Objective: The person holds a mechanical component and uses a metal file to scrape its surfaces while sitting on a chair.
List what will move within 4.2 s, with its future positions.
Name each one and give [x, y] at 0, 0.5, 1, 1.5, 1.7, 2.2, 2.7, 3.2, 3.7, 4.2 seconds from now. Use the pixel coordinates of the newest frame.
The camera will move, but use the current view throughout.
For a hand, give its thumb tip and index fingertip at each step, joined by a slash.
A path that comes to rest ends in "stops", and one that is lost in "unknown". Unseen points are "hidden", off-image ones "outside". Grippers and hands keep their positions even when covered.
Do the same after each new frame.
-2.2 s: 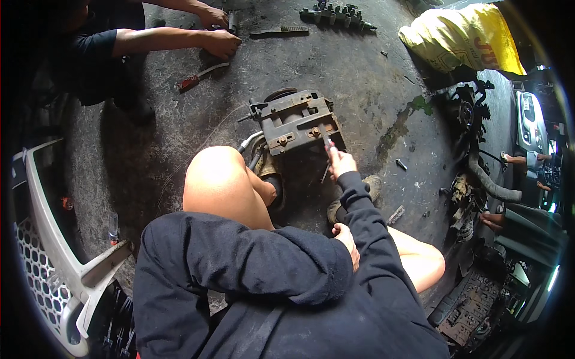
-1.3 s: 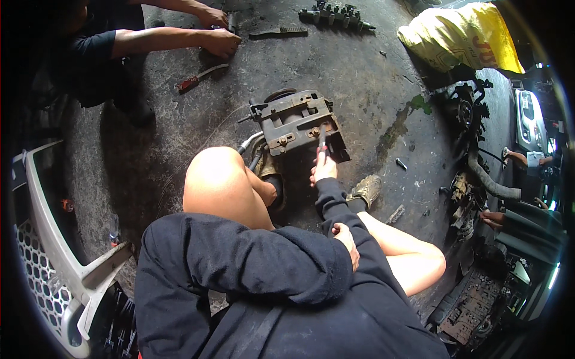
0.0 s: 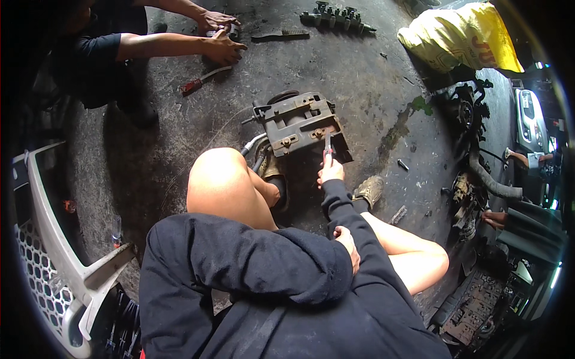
metal file with red and black handle: [328, 150] [334, 147] [330, 144] [333, 149] [330, 147] [331, 145] [333, 144] [324, 146] [338, 145] [315, 150]
right hand: [327, 154]/[323, 165] [335, 157]/[341, 144] [328, 151]/[334, 138] [329, 153]/[337, 142] [328, 153]/[336, 141] [329, 153]/[335, 142] [333, 152]/[338, 142] [324, 155]/[329, 144] [337, 150]/[342, 146] [318, 162]/[322, 147]

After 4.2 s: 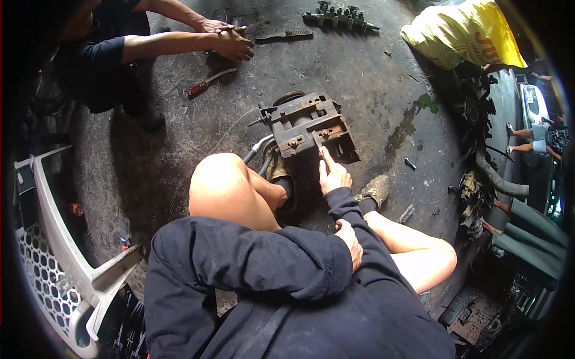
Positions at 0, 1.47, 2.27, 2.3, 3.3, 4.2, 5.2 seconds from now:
metal file with red and black handle: [321, 151] [309, 148] [298, 124] [298, 125] [284, 121] [312, 151] [307, 153]
left hand: [348, 261]/[345, 247] [350, 256]/[347, 242] [368, 278]/[366, 262] [368, 279]/[366, 264] [333, 273]/[328, 259] [310, 239]/[296, 222] [296, 229]/[284, 214]
right hand: [324, 162]/[327, 147] [309, 149]/[318, 148] [300, 132]/[304, 118] [298, 133]/[302, 119] [284, 134]/[298, 119] [311, 160]/[308, 161] [313, 165]/[312, 158]

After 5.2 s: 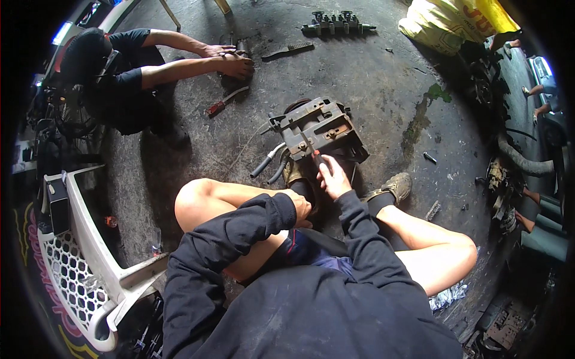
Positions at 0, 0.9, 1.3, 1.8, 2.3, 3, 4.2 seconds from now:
metal file with red and black handle: [315, 153] [305, 146] [316, 145] [312, 149] [304, 153] [312, 148] [304, 153]
left hand: [309, 227]/[297, 213] [310, 220]/[300, 206] [313, 223]/[306, 206] [315, 226]/[308, 207] [314, 229]/[308, 212] [315, 226]/[309, 209] [314, 227]/[311, 214]
right hand: [321, 164]/[321, 158] [320, 150]/[314, 143] [335, 146]/[320, 142] [333, 150]/[316, 145] [322, 155]/[305, 151] [329, 149]/[313, 144] [314, 165]/[309, 152]

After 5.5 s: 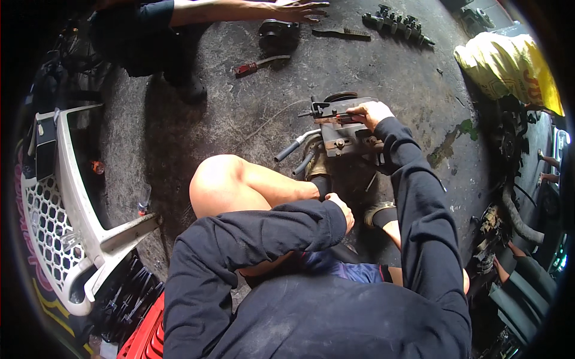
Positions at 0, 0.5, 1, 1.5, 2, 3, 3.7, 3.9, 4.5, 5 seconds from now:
metal file with red and black handle: [338, 118] [341, 121] [342, 131] [376, 102] [348, 172] [365, 164] [360, 157] [359, 154] [372, 126] [370, 119]
left hand: [339, 235]/[335, 226] [337, 232]/[333, 229] [337, 235]/[335, 234] [336, 234]/[334, 229] [331, 237]/[330, 222] [325, 235]/[324, 217] [326, 233]/[324, 218] [328, 228]/[325, 224] [340, 237]/[338, 232] [359, 241]/[354, 233]
right hand: [355, 115]/[351, 106] [357, 122]/[347, 117] [361, 121]/[350, 115] [389, 115]/[389, 109] [349, 186]/[355, 173] [357, 176]/[365, 165] [362, 171]/[368, 158] [360, 165]/[364, 148] [376, 127]/[383, 119] [369, 122]/[380, 110]

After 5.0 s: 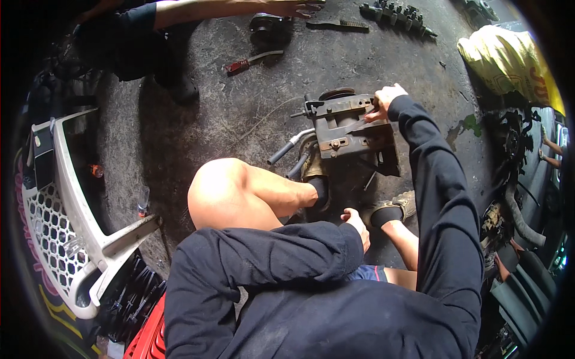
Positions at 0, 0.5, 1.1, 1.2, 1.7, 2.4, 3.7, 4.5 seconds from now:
metal file with red and black handle: [369, 117] [370, 117] [362, 117] [363, 117] [361, 117] [345, 125] [366, 101] [403, 121]
left hand: [355, 246]/[350, 237] [348, 251]/[344, 246] [350, 251]/[347, 244] [351, 252]/[346, 246] [346, 252]/[341, 246] [345, 253]/[341, 247] [358, 275]/[355, 267] unknown
right hand: [368, 121]/[381, 107] [368, 119]/[379, 102] [361, 122]/[372, 105] [365, 121]/[376, 103] [361, 121]/[374, 104] [346, 129]/[357, 112] [368, 113]/[372, 103] [406, 139]/[408, 120]

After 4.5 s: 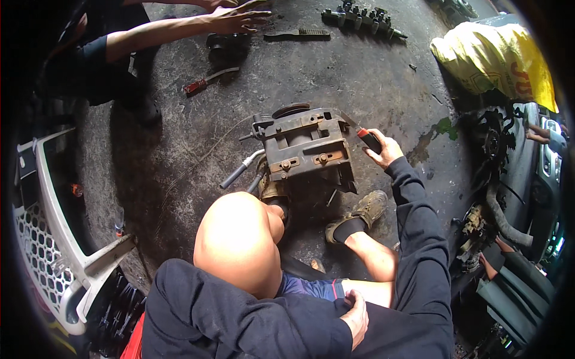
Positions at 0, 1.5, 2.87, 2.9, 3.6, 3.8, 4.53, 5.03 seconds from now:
metal file with red and black handle: [361, 132] [340, 167] [318, 173] [317, 173] [327, 177] [328, 172] [326, 175] [332, 175]
right hand: [365, 151]/[367, 130] [345, 170]/[332, 163] [303, 180]/[324, 169] [301, 181]/[323, 169] [328, 185]/[331, 171] [328, 183]/[333, 170] [326, 181]/[333, 171] [332, 182]/[337, 172]

